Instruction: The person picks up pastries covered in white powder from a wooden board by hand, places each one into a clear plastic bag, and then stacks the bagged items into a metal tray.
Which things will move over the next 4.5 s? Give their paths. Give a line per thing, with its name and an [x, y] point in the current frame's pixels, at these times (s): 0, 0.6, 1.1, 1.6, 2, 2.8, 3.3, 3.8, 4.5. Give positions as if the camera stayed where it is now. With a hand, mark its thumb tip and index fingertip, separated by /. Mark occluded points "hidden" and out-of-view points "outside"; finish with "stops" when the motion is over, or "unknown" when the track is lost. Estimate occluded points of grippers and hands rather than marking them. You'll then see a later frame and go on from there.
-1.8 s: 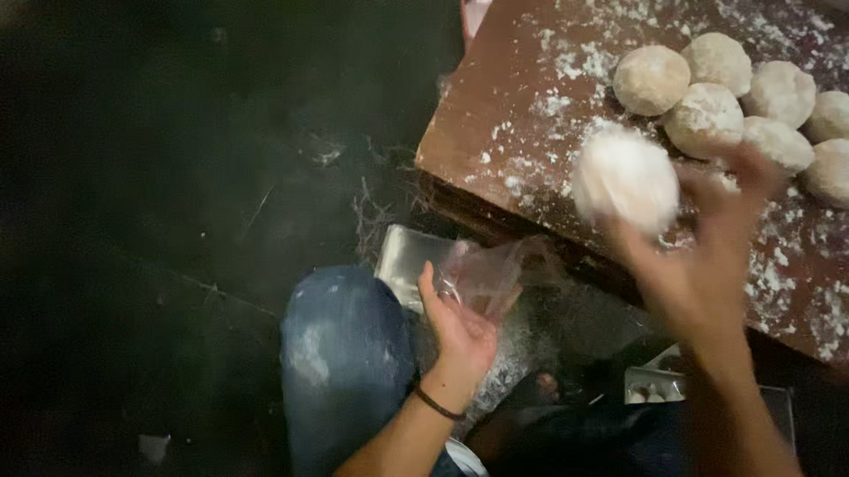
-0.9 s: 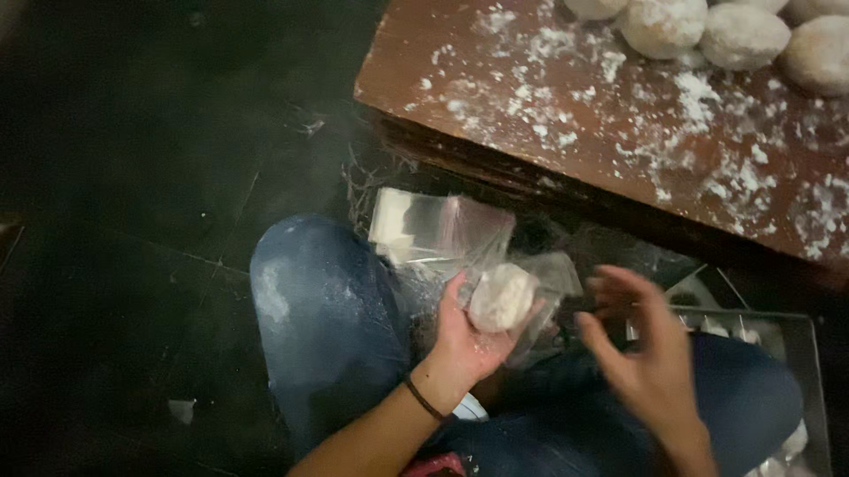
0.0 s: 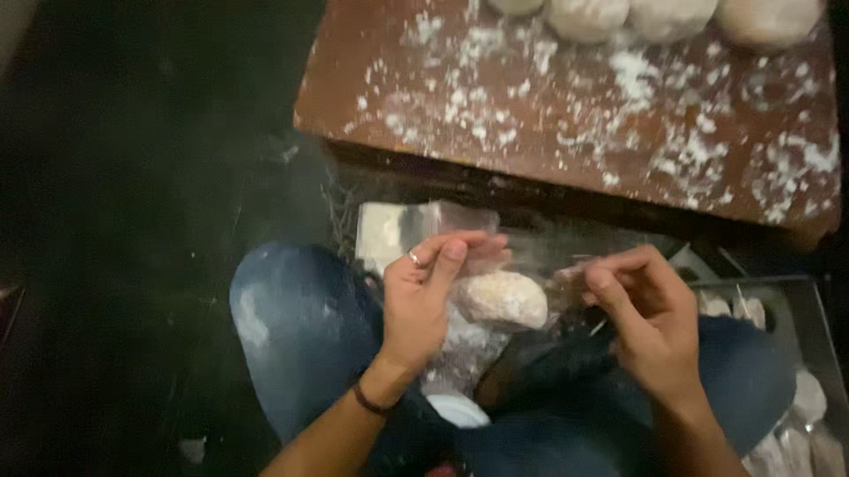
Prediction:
powdered round pastry: [504, 299] [489, 319] [384, 312] [392, 312] [439, 331] [794, 312] [822, 322] stops
clear plastic bag: [515, 288] [511, 308] [384, 285] [392, 310] [443, 325] [793, 305] [819, 318] stops
left hand: [457, 245]/[482, 238] [477, 304]/[506, 293] [306, 260]/[331, 236] [335, 295]/[336, 314] [394, 336]/[399, 327] [397, 297]/[395, 299] [394, 239]/[390, 241] [353, 192]/[368, 188] [350, 222]/[359, 227]
right hand: [599, 273]/[598, 266] [581, 290]/[596, 272] [439, 263]/[441, 265] [467, 276]/[454, 287] [517, 285]/[504, 246] [782, 329]/[815, 313] [817, 301]/[818, 299] [452, 263]/[458, 260] [429, 240]/[440, 240]

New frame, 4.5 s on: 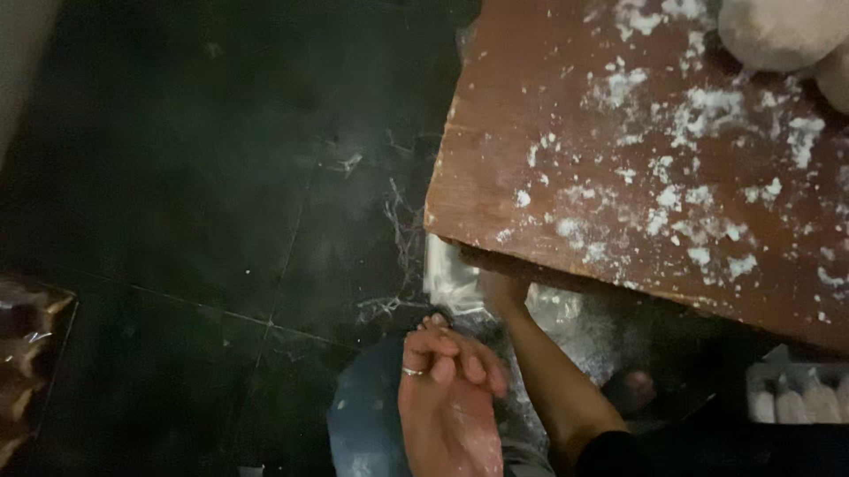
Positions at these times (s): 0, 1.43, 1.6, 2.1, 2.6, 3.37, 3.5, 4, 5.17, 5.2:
powdered round pastry: outside outside outside outside outside [632, 400] [676, 435] outside outside outside
clear plastic bag: hidden outside outside [631, 370] [607, 335] [695, 469] outside outside outside outside
left hand: [438, 346]/[445, 344] [720, 462]/[676, 380] [627, 399]/[622, 375] [539, 354]/[568, 336] [518, 330]/[538, 314] [593, 407]/[649, 397] [621, 413]/[703, 420] outside outside outside
right hand: [485, 263]/[497, 262] outside outside [786, 97]/outside outside outside outside outside outside outside

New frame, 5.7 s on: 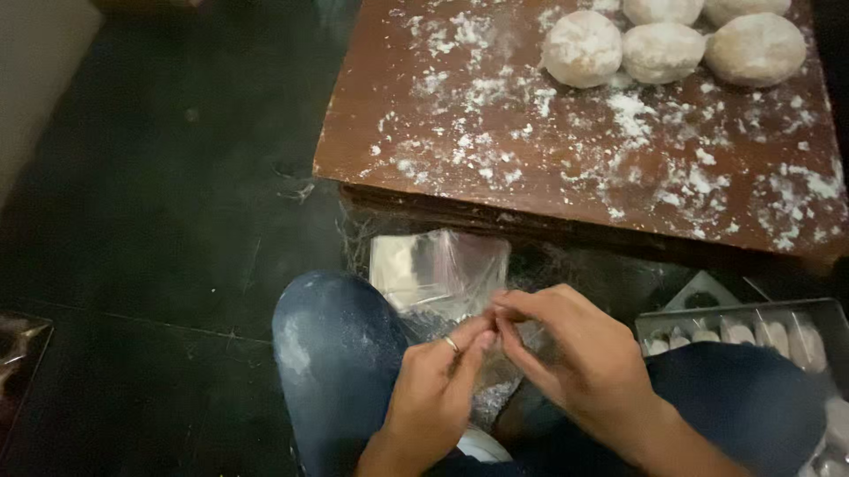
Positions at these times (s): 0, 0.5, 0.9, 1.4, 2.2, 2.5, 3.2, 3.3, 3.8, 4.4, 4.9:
powdered round pastry: [484, 358] [463, 351] [436, 348] [408, 344] [350, 344] [355, 350] [444, 377] [544, 399] outside [772, 336] hidden
clear plastic bag: [496, 364] [485, 331] [485, 328] [412, 315] [344, 320] [349, 351] [446, 375] [540, 397] outside [772, 332] hidden
left hand: [482, 340]/[491, 318] [447, 317]/[466, 287] [489, 341]/[503, 315] [336, 306]/[367, 279] [305, 323]/[321, 308] [318, 348]/[324, 338] [395, 380]/[404, 372] [476, 415]/[496, 403] [429, 338]/[434, 329] [453, 315]/[453, 314] [436, 266]/[446, 278]
right hand: [499, 332]/[500, 293] [609, 283]/[638, 263] [518, 338]/[534, 315] [480, 328]/[475, 301] [436, 314]/[441, 311] [432, 319]/[422, 310] [511, 344]/[501, 300] [539, 431]/[507, 365] outside [775, 336]/[788, 317] [731, 318]/[729, 328]

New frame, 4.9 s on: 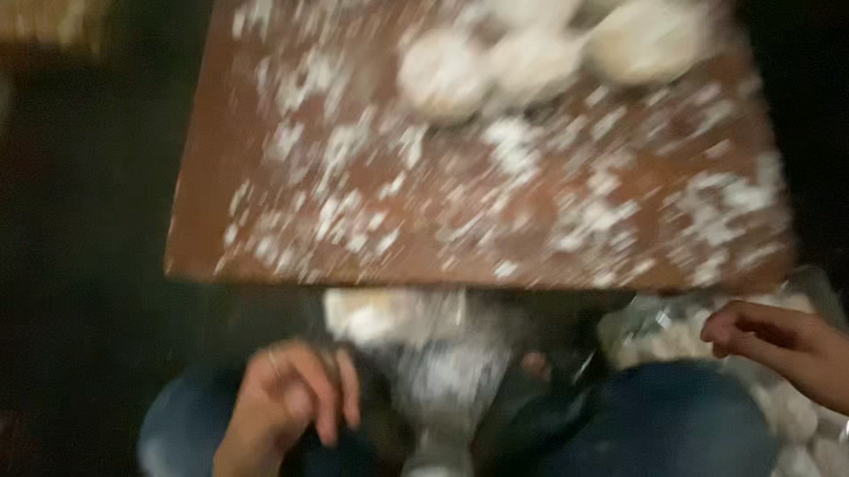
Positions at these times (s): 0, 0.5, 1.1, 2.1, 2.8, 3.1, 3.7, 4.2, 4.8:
powdered round pastry: [444, 76] [444, 76] [444, 76] [444, 76] [444, 76] [444, 76] [437, 100] [453, 396] [416, 387]
clear plastic bag: hidden hidden hidden [430, 397] [533, 428] [447, 388] [391, 320] [394, 318] [449, 392]
left hand: [298, 392]/[323, 393] [206, 343]/[228, 339] [227, 352]/[245, 350] [377, 356]/[378, 319] [444, 377]/[447, 356] [386, 337]/[405, 323] [331, 321]/[368, 303] [331, 333]/[357, 317] [372, 375]/[394, 358]
right hand: [712, 316]/[715, 324] [369, 287]/[385, 284] [374, 276]/[390, 270] [525, 387]/[479, 348] outside/[509, 376] [478, 460]/[456, 416] [438, 149]/[456, 13] [473, 439]/[488, 372] [498, 450]/[528, 366]

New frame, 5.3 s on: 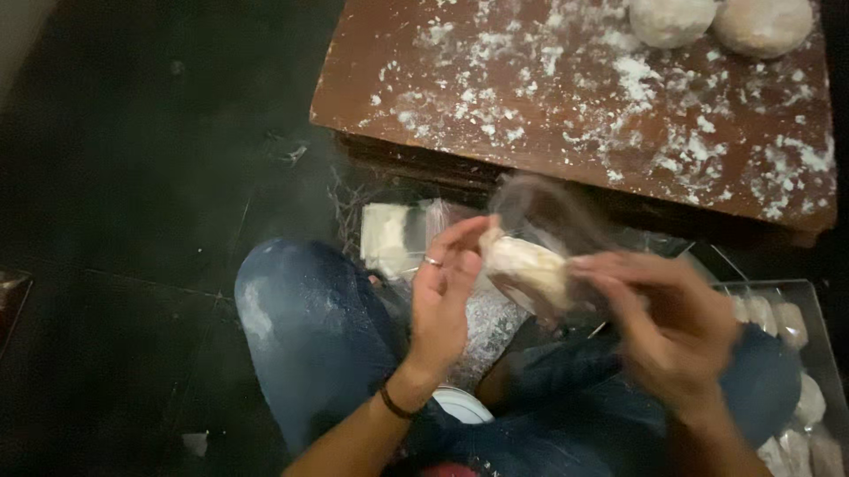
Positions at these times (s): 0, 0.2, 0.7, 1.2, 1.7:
powdered round pastry: [527, 272] [540, 286] [515, 317] [482, 322] [419, 312]
clear plastic bag: [537, 252] [561, 264] [543, 292] [508, 305] [416, 292]
left hand: [471, 258]/[487, 228] [493, 263]/[503, 252] [491, 261]/[521, 250] [470, 289]/[488, 272] [336, 262]/[353, 234]
right hand: [607, 282]/[609, 267] [636, 294]/[639, 284] [634, 277]/[658, 270] [618, 264]/[639, 247] [467, 264]/[468, 271]

